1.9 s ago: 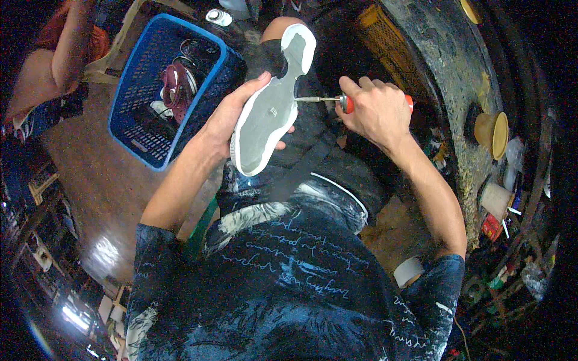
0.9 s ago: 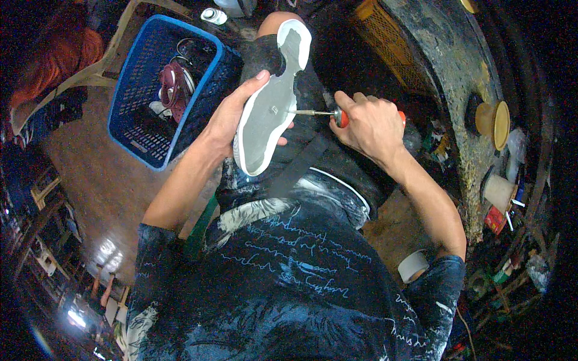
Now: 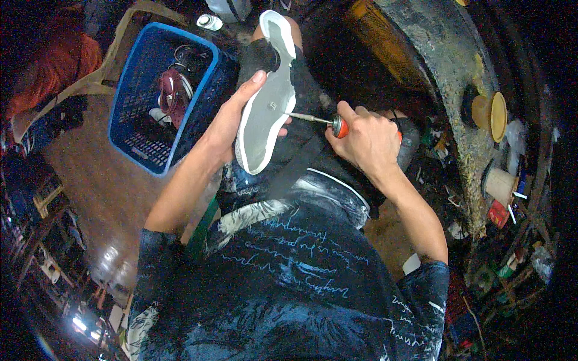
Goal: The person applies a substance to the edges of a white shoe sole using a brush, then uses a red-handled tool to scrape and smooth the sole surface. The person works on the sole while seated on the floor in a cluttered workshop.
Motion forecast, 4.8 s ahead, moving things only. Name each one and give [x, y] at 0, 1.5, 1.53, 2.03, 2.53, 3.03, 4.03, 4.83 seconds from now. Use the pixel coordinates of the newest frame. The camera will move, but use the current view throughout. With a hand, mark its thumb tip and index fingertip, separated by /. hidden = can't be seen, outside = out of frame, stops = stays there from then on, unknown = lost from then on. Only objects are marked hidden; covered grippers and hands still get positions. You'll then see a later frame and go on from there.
white and grey shoe sole: [271, 97] [280, 86] [280, 86] [280, 86] [281, 85] [278, 81] [286, 67] [287, 69]
red-handled brush tool: [344, 127] [337, 133] [339, 130] [330, 138] [327, 143] [328, 145] [334, 137] [341, 127]
left hand: [258, 70]/[286, 90] [261, 62]/[296, 74] [260, 62]/[297, 75] [258, 63]/[297, 74] [256, 62]/[295, 71] [250, 60]/[293, 65] [248, 58]/[298, 52] [259, 58]/[301, 55]
right hand: [332, 127]/[346, 115] [323, 136]/[335, 120] [326, 133]/[338, 116] [316, 143]/[327, 126] [313, 144]/[326, 129] [316, 147]/[331, 134] [322, 139]/[338, 129] [330, 129]/[346, 116]

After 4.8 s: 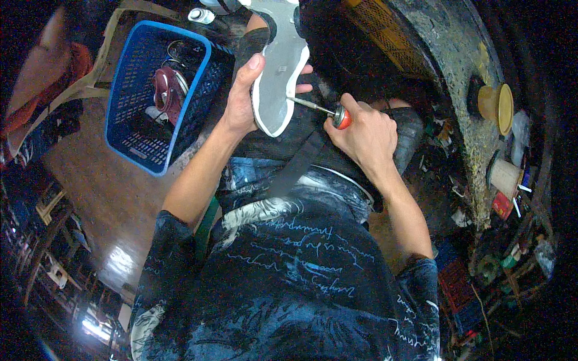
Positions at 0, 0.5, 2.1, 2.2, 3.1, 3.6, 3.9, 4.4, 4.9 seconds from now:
white and grey shoe sole: [282, 61] [277, 59] [277, 21] [280, 20] [262, 20] [288, 64] [282, 38] [241, 56] [228, 75]
red-handled brush tool: [341, 118] [333, 130] [341, 143] [342, 142] [368, 127] [355, 113] [388, 124] [373, 130] [354, 146]
left hand: [251, 52]/[296, 45] [240, 52]/[292, 44] [277, 79]/[309, 11] [279, 78]/[311, 12] [251, 63]/[299, 13] [246, 71]/[315, 62] [245, 91]/[314, 40] [236, 152]/[337, 21] [246, 172]/[340, 4]
right hand: [330, 121]/[346, 107] [322, 132]/[337, 118] [328, 142]/[345, 133] [332, 141]/[348, 132] [339, 126]/[359, 130] [318, 111]/[336, 102] [350, 117]/[372, 119] [360, 126]/[382, 122] [340, 143]/[357, 135]

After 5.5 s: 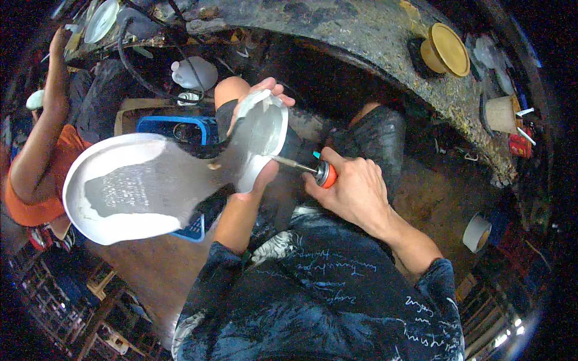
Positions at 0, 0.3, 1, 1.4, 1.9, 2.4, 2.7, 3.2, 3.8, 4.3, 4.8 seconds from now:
white and grey shoe sole: [194, 176] [192, 174] [193, 147] [198, 125] [247, 102] [261, 159] [234, 164] [237, 141] [254, 124] [245, 132] [247, 132]
red-handled brush tool: [326, 174] [328, 170] [336, 153] [330, 172] [332, 174] [342, 164] [305, 143] [306, 133] [308, 154] [301, 156] [301, 154]
left hand: [244, 145]/[256, 79] [247, 188]/[254, 76] [221, 196]/[250, 87] [205, 182]/[254, 80] [208, 139]/[269, 90] [226, 147]/[276, 149] [162, 184]/[206, 168] [168, 164]/[196, 106] [188, 126]/[234, 81] [182, 141]/[225, 93] [186, 140]/[232, 94]
right hand: [311, 179]/[328, 165] [313, 174]/[330, 161] [322, 158]/[337, 145] [321, 173]/[334, 159] [323, 177]/[338, 165] [327, 174]/[345, 158] [278, 159]/[287, 144] [277, 146]/[282, 120] [281, 159]/[294, 134] [273, 162]/[287, 141] [274, 160]/[287, 138]

